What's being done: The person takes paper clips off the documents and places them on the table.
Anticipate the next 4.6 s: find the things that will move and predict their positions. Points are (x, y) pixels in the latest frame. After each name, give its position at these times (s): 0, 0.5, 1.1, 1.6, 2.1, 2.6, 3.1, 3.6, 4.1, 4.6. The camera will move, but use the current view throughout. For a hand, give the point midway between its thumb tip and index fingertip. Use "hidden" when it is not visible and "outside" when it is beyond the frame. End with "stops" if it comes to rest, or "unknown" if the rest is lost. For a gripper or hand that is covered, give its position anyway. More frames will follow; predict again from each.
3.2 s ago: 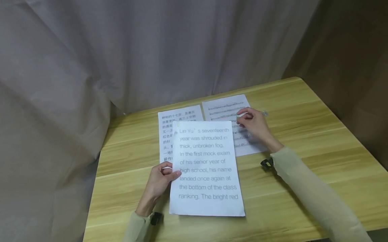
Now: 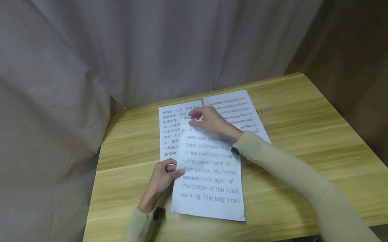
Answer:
English text document: (209, 168) (210, 169) (210, 169) (210, 169) (203, 169) (185, 162) (171, 159) (156, 155) (140, 148) (133, 144)
yellow paper clip: (187, 122) (187, 122) (186, 121) (187, 117) (209, 104) (249, 103) (274, 102) (273, 105) stops
left hand: (190, 169) (190, 170) (190, 170) (191, 170) (184, 171) (168, 167) (156, 165) (143, 161) (129, 154) (124, 149)
right hand: (196, 119) (193, 123) (191, 122) (195, 118) (215, 107) (255, 104) (279, 101) (279, 104) stops

